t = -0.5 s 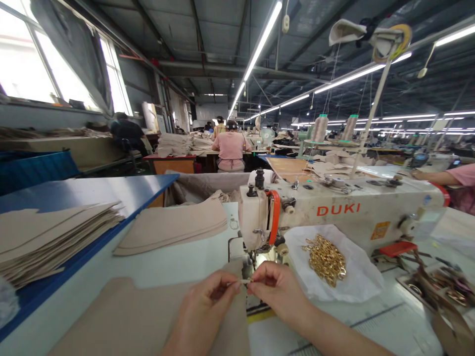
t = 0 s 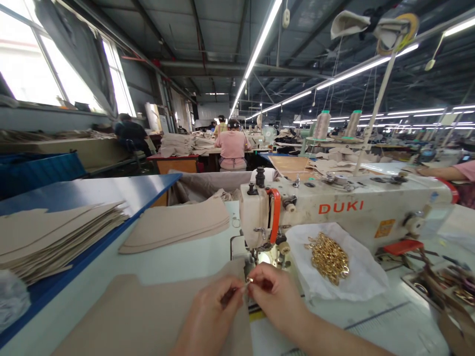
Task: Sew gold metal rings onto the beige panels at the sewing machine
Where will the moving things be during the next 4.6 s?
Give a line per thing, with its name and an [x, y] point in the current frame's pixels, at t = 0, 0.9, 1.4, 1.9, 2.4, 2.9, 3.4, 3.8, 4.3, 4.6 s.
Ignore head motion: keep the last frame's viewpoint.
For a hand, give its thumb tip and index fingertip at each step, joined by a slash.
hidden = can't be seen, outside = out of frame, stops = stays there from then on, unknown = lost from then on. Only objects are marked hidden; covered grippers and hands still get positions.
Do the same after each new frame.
beige fabric panel: [157, 316] [157, 316] [157, 316] [157, 316] [157, 316] [157, 316] [157, 330] [158, 351] [158, 351] [162, 344]
short beige fabric strip: [246, 285] [242, 286] [242, 301] [245, 296] [245, 291] [245, 288] [244, 284] [241, 283] [245, 283] [247, 282]
gold metal ring: [249, 281] [247, 286] [242, 293] [241, 294] [242, 290] [239, 287] [237, 285] [234, 285] hidden hidden
left hand: [243, 290]/[247, 298] [250, 284]/[246, 283] [238, 309]/[237, 306] [245, 297]/[236, 295] [244, 293]/[238, 292] [241, 291]/[241, 297] [226, 290]/[232, 286] [231, 296]/[237, 285] [240, 287]/[245, 297] [239, 286]/[243, 298]
right hand: [251, 288]/[248, 288] [246, 284]/[249, 284] [238, 315]/[244, 297] [252, 299]/[250, 298] [248, 295]/[250, 294] [248, 291]/[248, 293] [248, 286]/[248, 287] [246, 289]/[246, 292] [245, 287]/[248, 291] [261, 292]/[252, 293]

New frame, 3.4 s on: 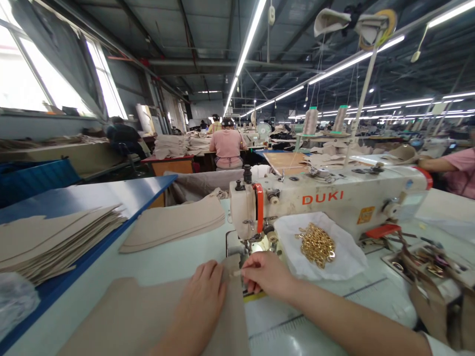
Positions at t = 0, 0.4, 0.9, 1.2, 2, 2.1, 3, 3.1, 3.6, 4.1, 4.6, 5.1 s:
beige fabric panel: [160, 316] [161, 332] [161, 332] [164, 326] [168, 312] [167, 311] [169, 310] [168, 311] stops
left hand: [221, 279]/[228, 276] [226, 283]/[232, 274] [234, 275]/[238, 284] [233, 275]/[237, 284] [234, 273]/[238, 284] [234, 274]/[238, 283] [236, 274]/[241, 281] [236, 273]/[241, 282] [236, 275]/[241, 281] [231, 276]/[235, 279] [236, 276]/[239, 284] [235, 274]/[240, 282]
right hand: [241, 274]/[241, 275] [240, 277]/[239, 279] [239, 275]/[242, 278] [254, 278]/[246, 280] [242, 302]/[242, 302] [242, 303]/[242, 304] [243, 297]/[240, 294] [243, 299]/[240, 295] [243, 297]/[241, 294] [244, 298]/[243, 298] [243, 297]/[241, 296] [242, 296]/[241, 293]

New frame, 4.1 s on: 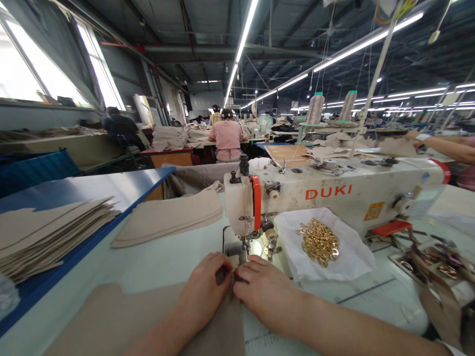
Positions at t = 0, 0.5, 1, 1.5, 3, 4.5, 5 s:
beige fabric panel: [152, 319] [151, 320] [154, 318] [154, 318] [171, 305] [183, 292] [183, 289]
left hand: [227, 274]/[231, 277] [232, 275]/[235, 284] [230, 273]/[236, 281] [231, 271]/[236, 281] [240, 266]/[245, 274] [241, 262]/[250, 255] [241, 259]/[249, 253]
right hand: [239, 299]/[239, 298] [238, 297]/[237, 296] [237, 297]/[236, 293] [237, 296]/[237, 293] [246, 284]/[248, 284] [250, 275]/[251, 275] [251, 273]/[253, 275]

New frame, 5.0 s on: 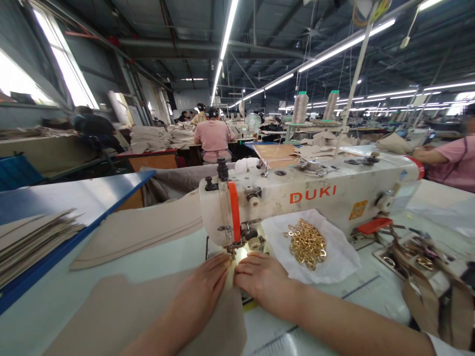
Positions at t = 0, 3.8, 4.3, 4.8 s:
beige fabric panel: [156, 314] [137, 233] stops
right hand: [237, 286]/[239, 287] [211, 337]/[194, 333] [229, 327]/[196, 352] [230, 326]/[192, 355]

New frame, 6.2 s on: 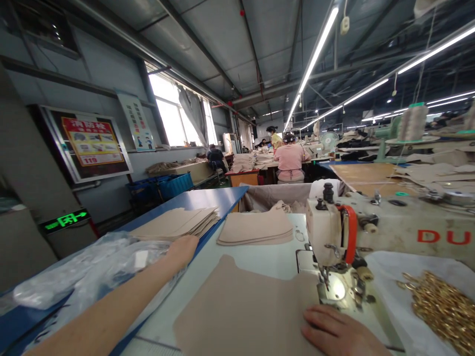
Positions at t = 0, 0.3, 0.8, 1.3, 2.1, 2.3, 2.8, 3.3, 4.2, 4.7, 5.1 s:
beige fabric panel: [245, 311] [245, 311] [245, 311] [253, 323] [261, 282] stops
short beige fabric strip: hidden hidden hidden [259, 269] [315, 293] [315, 296] [315, 290] [314, 292] [316, 292] [314, 288] [316, 297]
gold metal ring: hidden hidden hidden hidden hidden hidden [404, 274] [391, 268] [326, 290] [319, 287] [318, 297]
left hand: [200, 247]/[197, 246] [200, 250]/[196, 247] [205, 245]/[201, 246] [260, 262]/[254, 260] [320, 283]/[312, 289] [316, 293]/[310, 290] [317, 295]/[313, 287] [319, 295]/[312, 287] [306, 294]/[313, 301] [306, 290]/[312, 299] [313, 298]/[315, 303]
right hand: [312, 342]/[302, 331] [313, 347]/[302, 332] [313, 348]/[301, 333] [317, 340]/[298, 337] [319, 297]/[314, 302] [328, 301]/[313, 300] [409, 277]/[402, 280] [407, 271]/[395, 273] [328, 294]/[324, 289] [323, 293]/[321, 292] [325, 307]/[316, 299]

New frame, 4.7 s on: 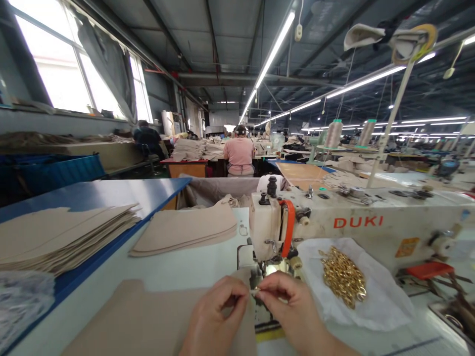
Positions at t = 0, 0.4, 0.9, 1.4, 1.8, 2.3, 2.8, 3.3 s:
short beige fabric strip: [252, 293] [253, 302] [250, 302] [252, 299] [249, 314] [250, 312] [253, 311] [255, 302]
gold metal ring: [256, 291] [255, 302] [254, 301] [259, 299] [256, 308] [257, 311] [255, 305] [251, 299]
left hand: [243, 298]/[248, 307] [249, 304]/[251, 310] [260, 304]/[245, 297] [253, 284]/[251, 292] [262, 312]/[254, 308] [260, 310]/[253, 305] [256, 312]/[248, 307] [249, 307]/[246, 305]
right hand: [260, 296]/[258, 295] [261, 311]/[252, 305] [257, 299]/[259, 298] [258, 301]/[260, 298] [255, 308]/[260, 304] [256, 309]/[262, 306] [248, 328]/[260, 307] [259, 309]/[262, 304]

